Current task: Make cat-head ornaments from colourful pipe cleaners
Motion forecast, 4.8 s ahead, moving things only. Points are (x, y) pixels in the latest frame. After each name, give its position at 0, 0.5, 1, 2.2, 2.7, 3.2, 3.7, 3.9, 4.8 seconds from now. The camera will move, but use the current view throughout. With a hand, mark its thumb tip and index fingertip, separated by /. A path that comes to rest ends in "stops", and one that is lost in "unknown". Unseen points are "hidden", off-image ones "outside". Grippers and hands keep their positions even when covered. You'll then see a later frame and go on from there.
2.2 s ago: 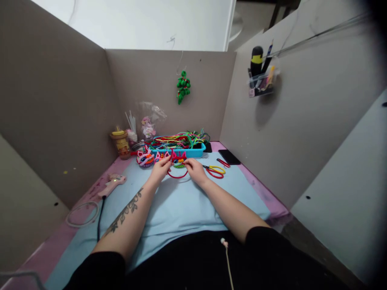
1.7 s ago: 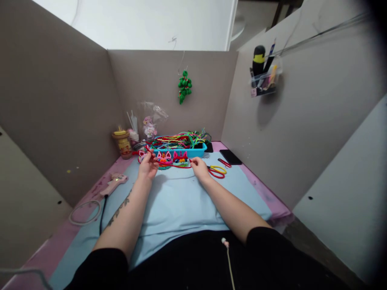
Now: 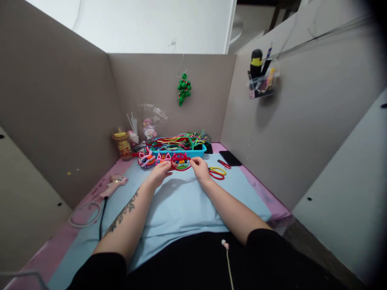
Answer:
red pipe cleaner: (181, 170) (183, 177) (181, 177) (178, 185) (177, 185) (179, 192) (179, 190) (178, 191) (179, 186)
left hand: (173, 162)/(176, 165) (178, 173)/(178, 175) (177, 171)/(176, 166) (176, 170)/(179, 167) (174, 169)/(178, 165) (179, 174)/(180, 173) (180, 171)/(179, 171) (180, 173)/(178, 173) (177, 172)/(180, 169)
right hand: (191, 160)/(191, 161) (191, 160)/(192, 161) (189, 162)/(190, 164) (182, 169)/(183, 169) (183, 168)/(183, 168) (181, 171)/(182, 172) (181, 172)/(182, 172) (180, 172)/(180, 172) (184, 169)/(184, 171)

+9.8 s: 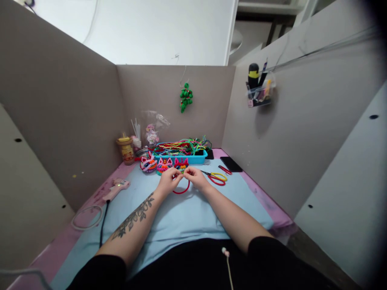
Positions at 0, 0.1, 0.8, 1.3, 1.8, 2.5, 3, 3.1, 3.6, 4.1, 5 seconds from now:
red pipe cleaner: (181, 193) (181, 192) (182, 189) (181, 189) (181, 184) (182, 186) (182, 186) (182, 185) (183, 184) (182, 184) (183, 188)

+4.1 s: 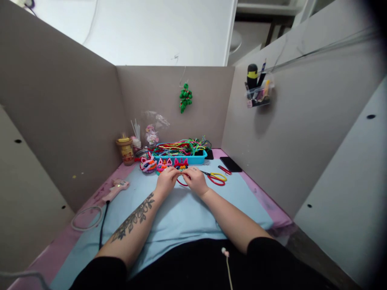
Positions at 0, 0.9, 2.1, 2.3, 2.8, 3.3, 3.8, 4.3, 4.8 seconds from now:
red pipe cleaner: (182, 184) (183, 188) (180, 194) stops

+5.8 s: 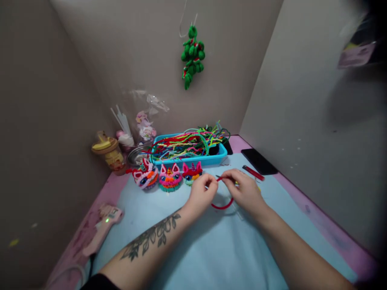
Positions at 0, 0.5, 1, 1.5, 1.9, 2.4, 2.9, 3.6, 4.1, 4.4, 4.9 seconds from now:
red pipe cleaner: (223, 208) (216, 191) (223, 198) (229, 199) (206, 203) (186, 189) (195, 193) (199, 206) (201, 204) (205, 207) (202, 204)
left hand: (215, 182)/(215, 187) (211, 175)/(211, 179) (218, 174)/(216, 179) (225, 172)/(223, 178) (197, 176)/(195, 181) (179, 184)/(181, 179) (187, 179)/(188, 181) (191, 184)/(194, 193) (192, 182)/(194, 190) (194, 183)/(196, 190) (194, 185)/(195, 191)
right hand: (225, 178)/(221, 180) (221, 174)/(214, 172) (226, 174)/(223, 171) (229, 168)/(226, 170) (201, 174)/(199, 175) (185, 179)/(184, 181) (192, 177)/(189, 179) (198, 190)/(193, 188) (198, 186)/(195, 190) (198, 184)/(197, 187) (198, 189)/(197, 186)

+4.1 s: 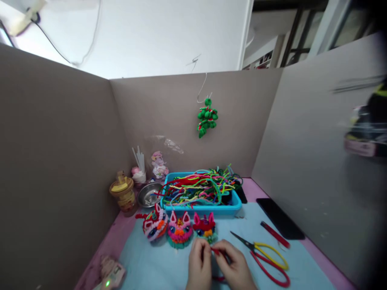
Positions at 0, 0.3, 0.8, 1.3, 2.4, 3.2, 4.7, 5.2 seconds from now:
red pipe cleaner: (218, 279) (224, 286) (220, 281) (213, 288) outside outside outside outside
left hand: (208, 244)/(210, 252) (211, 246)/(212, 255) (211, 250)/(211, 257) (205, 251)/(205, 262) (220, 278)/(218, 274) (214, 279)/(212, 285) (206, 275)/(207, 280) (212, 283)/(213, 283)
right hand: (214, 251)/(211, 254) (215, 250)/(214, 253) (215, 258)/(214, 251) (213, 256)/(211, 263) (224, 279)/(219, 254) (220, 282)/(222, 265) outside outside/(216, 286)

